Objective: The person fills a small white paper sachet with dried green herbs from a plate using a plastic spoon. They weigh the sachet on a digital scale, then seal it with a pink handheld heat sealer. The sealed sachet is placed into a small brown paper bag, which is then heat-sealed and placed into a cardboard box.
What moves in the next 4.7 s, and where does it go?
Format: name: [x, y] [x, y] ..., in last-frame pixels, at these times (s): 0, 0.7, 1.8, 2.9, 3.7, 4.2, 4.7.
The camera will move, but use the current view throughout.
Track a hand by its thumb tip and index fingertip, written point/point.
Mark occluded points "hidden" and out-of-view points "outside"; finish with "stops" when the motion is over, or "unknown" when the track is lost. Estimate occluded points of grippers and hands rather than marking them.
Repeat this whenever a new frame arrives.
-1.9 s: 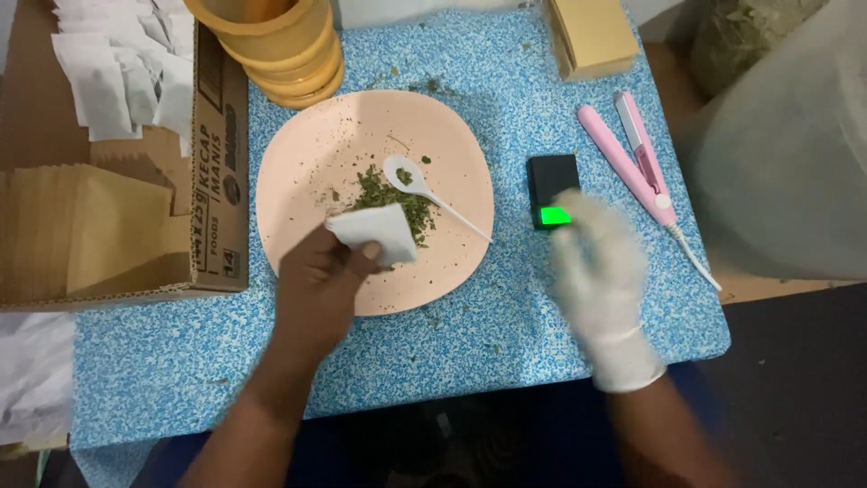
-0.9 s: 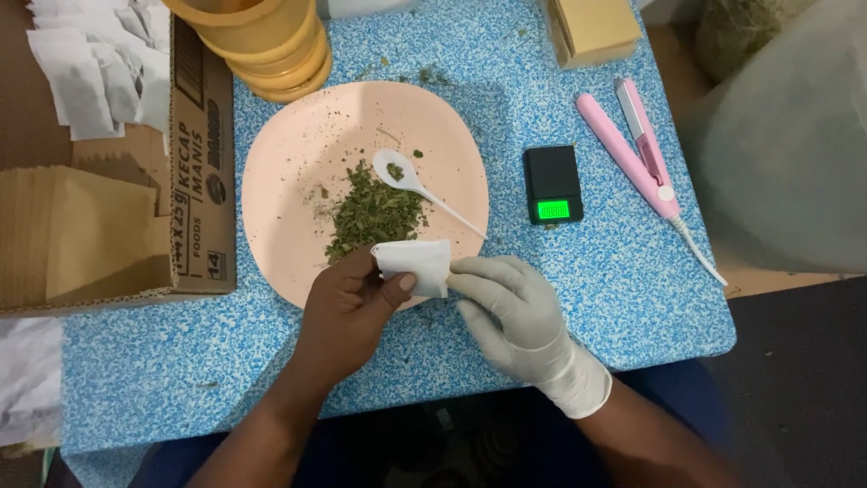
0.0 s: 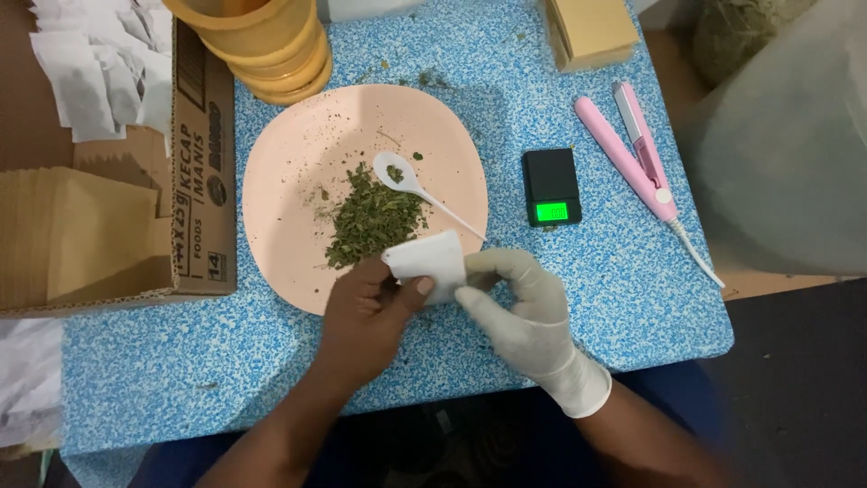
small white paper sachet: [428, 264] [565, 160] [561, 167] [561, 167] [561, 167] [561, 167] [558, 157]
left hand: [421, 278]/[424, 249] [398, 271]/[403, 251] [399, 270]/[408, 253] [401, 271]/[409, 254] [402, 274]/[408, 254] [401, 271]/[410, 254] [400, 264]/[408, 249]
right hand: [459, 288]/[466, 265] [584, 173]/[596, 154] [598, 164]/[592, 156] [608, 166]/[600, 157] [608, 167]/[599, 157] [603, 170]/[598, 160] [591, 163]/[596, 136]

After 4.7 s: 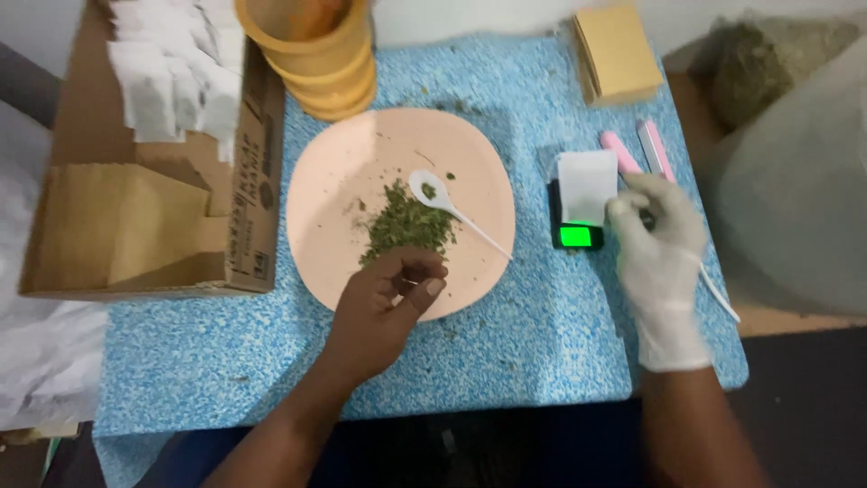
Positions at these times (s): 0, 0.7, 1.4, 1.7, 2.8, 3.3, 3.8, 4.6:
small white paper sachet: [587, 186] [392, 252] [405, 235] [387, 213] [371, 238] [386, 243] [388, 245] [384, 258]
pink handheld heat sealer: [639, 159] [639, 159] [639, 159] [642, 182] [646, 180] [603, 172] [432, 239] [427, 248]
left hand: [435, 275]/[441, 261] [399, 263]/[411, 218] [386, 249]/[380, 195] [377, 233]/[357, 206] [371, 241]/[359, 227] [374, 243]/[375, 227] [386, 246]/[388, 228] [388, 252]/[391, 235]
right hand: [617, 194]/[623, 169] [430, 247]/[435, 213] [467, 196]/[463, 170] [641, 206]/[670, 175] [633, 207]/[665, 189] [597, 215]/[603, 203] [459, 274]/[466, 213] [456, 273]/[461, 228]

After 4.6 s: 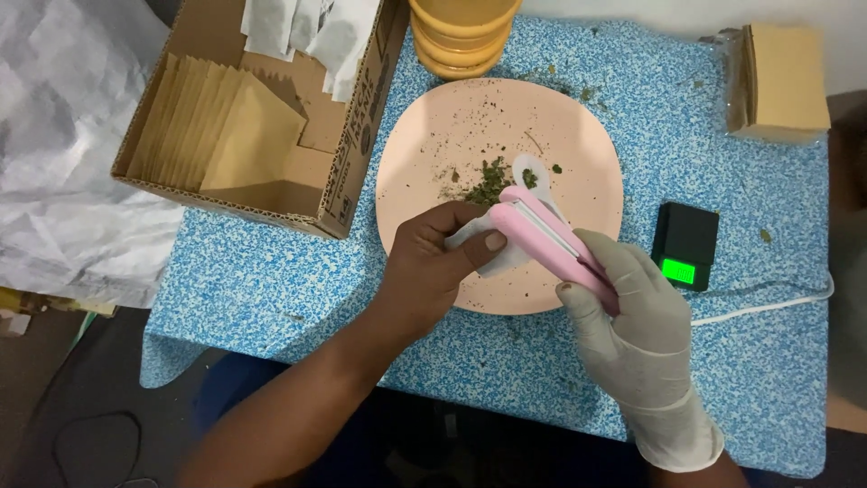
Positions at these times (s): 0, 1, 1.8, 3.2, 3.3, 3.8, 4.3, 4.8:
right hand: [567, 284]/[581, 235] [566, 282]/[579, 239] [573, 292]/[589, 251] stops

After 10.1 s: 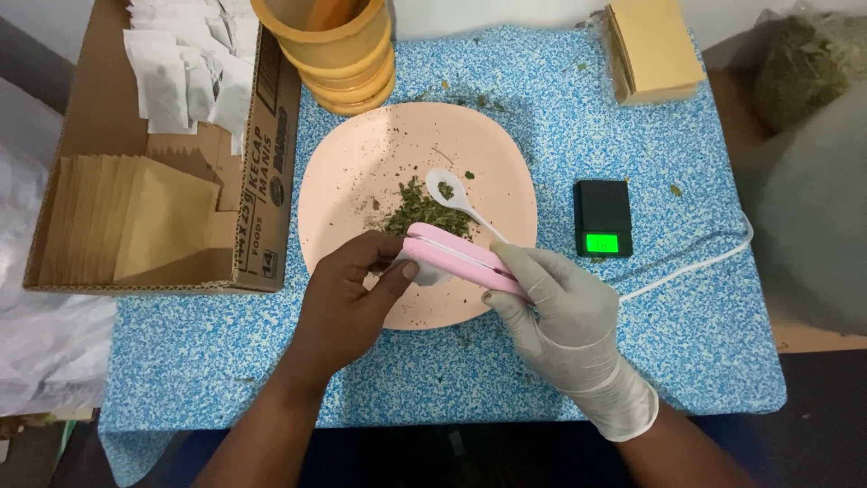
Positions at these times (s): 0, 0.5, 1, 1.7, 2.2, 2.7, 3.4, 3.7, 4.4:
small white paper sachet: [421, 267] [422, 268] [421, 268] [420, 268] [421, 268] [422, 269] [429, 265] [415, 281] [381, 324]
pink handheld heat sealer: [467, 262] [468, 262] [467, 262] [466, 263] [467, 263] [467, 263] [588, 184] [682, 161] [665, 195]
left hand: [410, 262]/[419, 252] [409, 262]/[420, 252] [408, 262]/[416, 253] [410, 261]/[419, 252] [412, 263]/[423, 253] [409, 261]/[418, 253] [401, 264]/[412, 254] [381, 280]/[384, 283] [358, 325]/[345, 336]
right hand: [487, 288]/[500, 244] [487, 288]/[500, 244] [488, 288]/[501, 245] [487, 287]/[500, 244] [487, 289]/[501, 243] [485, 288]/[500, 245] [580, 224]/[590, 200] [669, 184]/[694, 166] [668, 115]/[666, 84]

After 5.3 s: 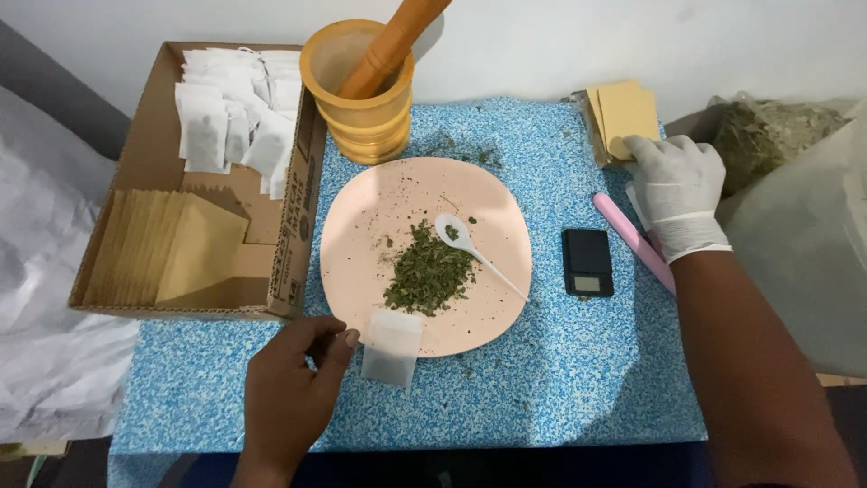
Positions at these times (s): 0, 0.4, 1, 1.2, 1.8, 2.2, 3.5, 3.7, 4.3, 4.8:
small brown paper bag: [630, 119] [635, 121] [396, 276] [396, 262] [410, 259] [419, 261] [381, 246] [387, 236] [371, 239] [396, 250]
left hand: [348, 336]/[344, 331] [364, 334]/[360, 321] [385, 268]/[384, 242] [377, 257]/[383, 233] [434, 266]/[407, 233] [444, 271]/[416, 233] [396, 280]/[418, 251] [407, 290]/[423, 252] [393, 283]/[395, 238] [382, 254]/[308, 195]
right hand: [642, 172]/[630, 146] [693, 146]/[685, 127] [437, 264]/[430, 248] [437, 259]/[435, 231] [439, 258]/[447, 231] [441, 263]/[446, 239] [422, 263]/[415, 267] [428, 266]/[419, 283] [408, 264]/[405, 263] [441, 272]/[438, 283]

